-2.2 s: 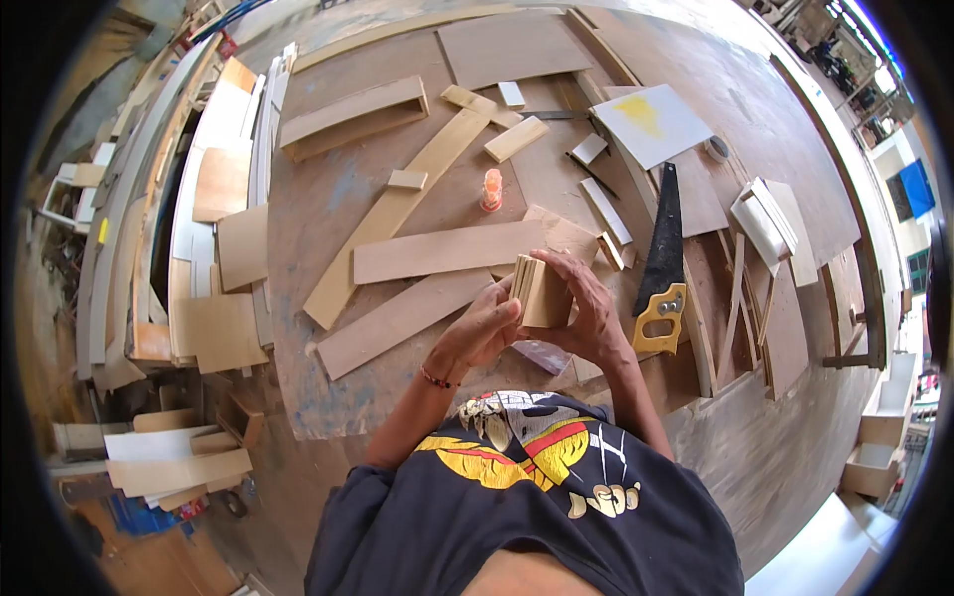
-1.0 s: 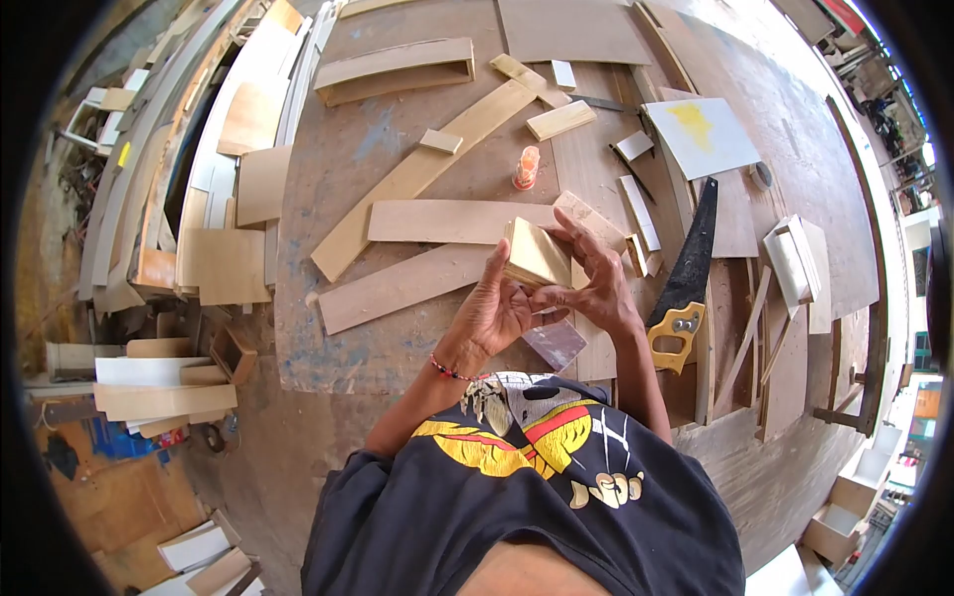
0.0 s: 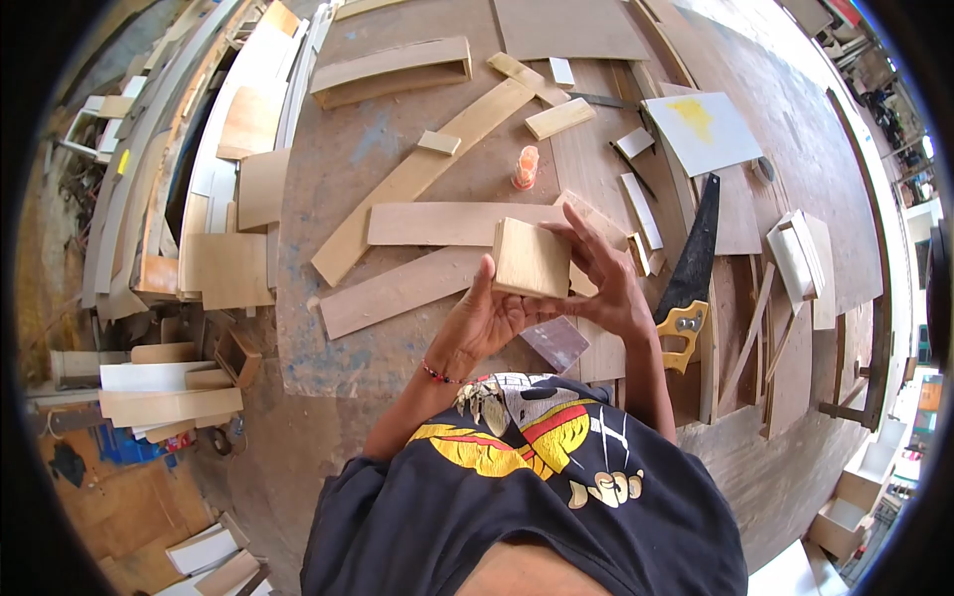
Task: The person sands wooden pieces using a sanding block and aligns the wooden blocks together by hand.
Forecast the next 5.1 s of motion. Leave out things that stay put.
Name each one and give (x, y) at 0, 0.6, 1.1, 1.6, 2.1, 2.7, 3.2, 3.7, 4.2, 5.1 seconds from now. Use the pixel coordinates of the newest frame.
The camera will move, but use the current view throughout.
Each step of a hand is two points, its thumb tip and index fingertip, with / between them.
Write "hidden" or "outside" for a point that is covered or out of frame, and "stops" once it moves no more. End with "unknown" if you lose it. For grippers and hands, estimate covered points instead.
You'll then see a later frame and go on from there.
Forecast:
stack of square plywood pieces: (532, 259) (524, 257) (528, 251) (446, 264) stops
square plywood block: hidden hidden hidden (584, 276) (584, 276) (584, 276) (584, 276) (590, 275) (553, 287) (442, 333)
white sanding block with purple sandpaper: (553, 341) (553, 341) (553, 341) (553, 341) (553, 341) (553, 341) (553, 341) (553, 341) (553, 341) (481, 344)
left hand: (476, 250)/(538, 247) (511, 267)/(512, 240) (513, 270)/(508, 236) (432, 280)/(425, 264) (431, 279)/(417, 266) (421, 284)/(420, 270) (505, 259)/(501, 237) (566, 280)/(557, 283) (572, 325)/(538, 245) (449, 365)/(439, 301)
right hand: (545, 310)/(565, 202) (549, 294)/(582, 195) (551, 267)/(546, 232) (468, 263)/(461, 246) (462, 268)/(455, 247) (460, 273)/(461, 249) (511, 258)/(510, 243) (596, 299)/(612, 263) (573, 289)/(544, 290) (493, 364)/(516, 327)

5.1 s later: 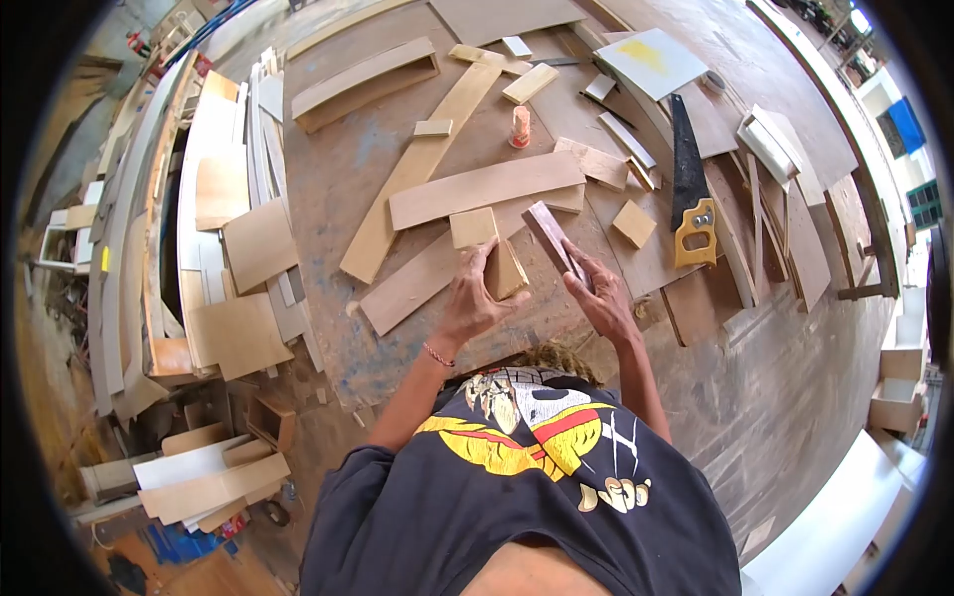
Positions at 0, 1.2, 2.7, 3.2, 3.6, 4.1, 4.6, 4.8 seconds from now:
square plywood block: (505, 270) (517, 283) (494, 276) (515, 299) (519, 302) (510, 289) (510, 307) (501, 304)
white sanding block with purple sandpaper: (556, 246) (569, 273) (573, 251) (534, 238) (536, 244) (524, 258) (539, 256) (556, 244)
left hand: (523, 294)/(493, 240) (534, 327)/(516, 252) (512, 317)/(489, 239) (528, 343)/(518, 271) (531, 345)/(521, 281) (531, 331)/(503, 269) (502, 297)/(505, 284) (508, 302)/(514, 295)
right hand: (564, 278)/(570, 242) (612, 279)/(564, 276) (587, 268)/(572, 246) (542, 284)/(545, 244) (547, 287)/(550, 250) (542, 302)/(543, 263) (558, 288)/(549, 267) (565, 282)/(570, 251)

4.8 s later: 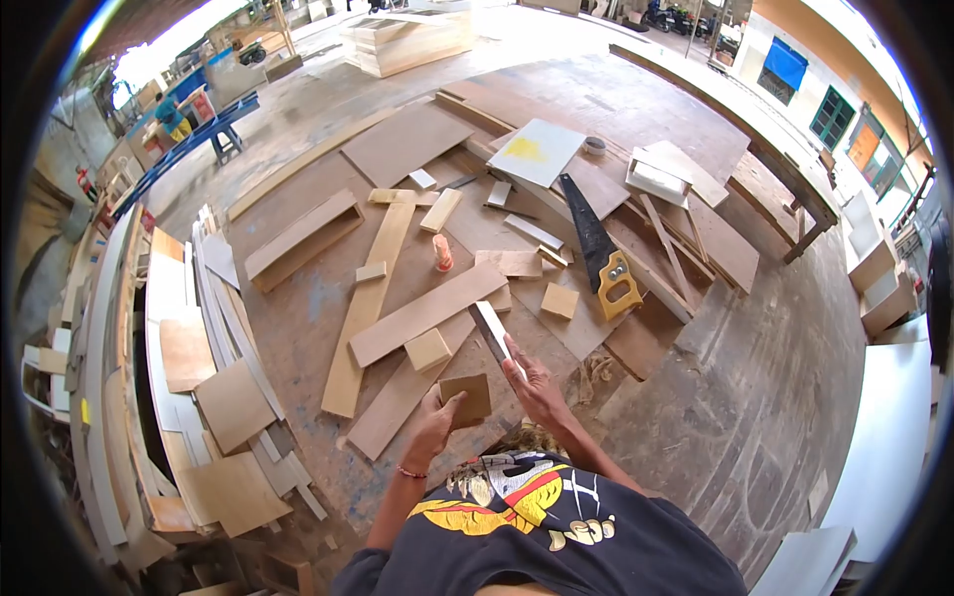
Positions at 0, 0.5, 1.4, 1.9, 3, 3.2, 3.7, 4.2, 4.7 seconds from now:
white sanding block with purple sandpaper: (496, 340) (478, 347) (471, 346) (472, 348) (475, 346) (463, 349) (480, 340) (464, 351) (451, 363)
left hand: (469, 395)/(473, 389) (470, 398)/(471, 388) (470, 393)/(469, 386) (471, 400)/(469, 398) (471, 407)/(474, 397) (472, 404)/(472, 400) (478, 409)/(476, 408) (473, 403)/(471, 398) (474, 401)/(476, 392)
right hand: (507, 363)/(505, 340) (482, 385)/(483, 352) (473, 385)/(477, 351) (474, 388)/(478, 353) (477, 385)/(480, 351) (470, 392)/(470, 358) (481, 379)/(487, 346) (474, 388)/(475, 356) (464, 405)/(459, 372)

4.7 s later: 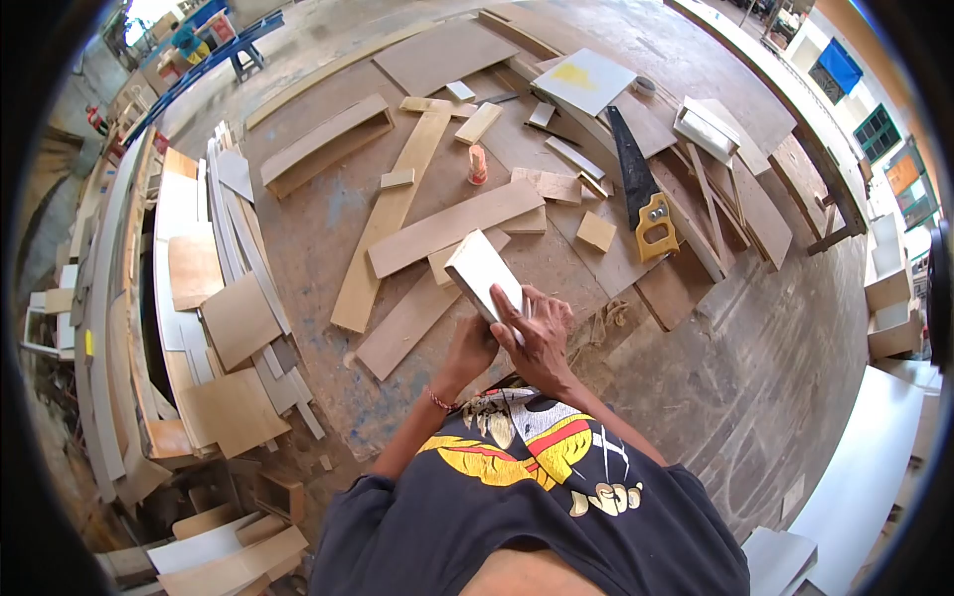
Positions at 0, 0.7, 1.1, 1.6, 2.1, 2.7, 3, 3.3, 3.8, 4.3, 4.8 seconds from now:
square plywood block: (489, 331) (484, 321) (494, 311) (492, 312) (489, 311) (486, 310) (474, 311) (475, 311) (477, 311) (480, 311) (485, 315)
white sanding block with purple sandpaper: (486, 279) (491, 276) (513, 264) (512, 258) (479, 279) (503, 263) (484, 272) (479, 276) (478, 275) (499, 261) (503, 264)
left hand: (502, 324)/(505, 315) (495, 326)/(496, 315) (501, 324)/(504, 312) (442, 297)/(501, 279) (444, 296)/(491, 280) (452, 299)/(491, 277) (445, 292)/(486, 272) (440, 286)/(481, 263) (429, 291)/(473, 270) (442, 296)/(488, 276) (450, 303)/(493, 282)
right hand: (495, 327)/(494, 290) (497, 325)/(495, 290) (515, 304)/(519, 270) (516, 305)/(520, 268) (489, 330)/(489, 291) (501, 306)/(502, 271) (492, 320)/(494, 282) (487, 328)/(487, 288) (485, 326)/(484, 288) (495, 309)/(498, 271) (502, 302)/(505, 266)

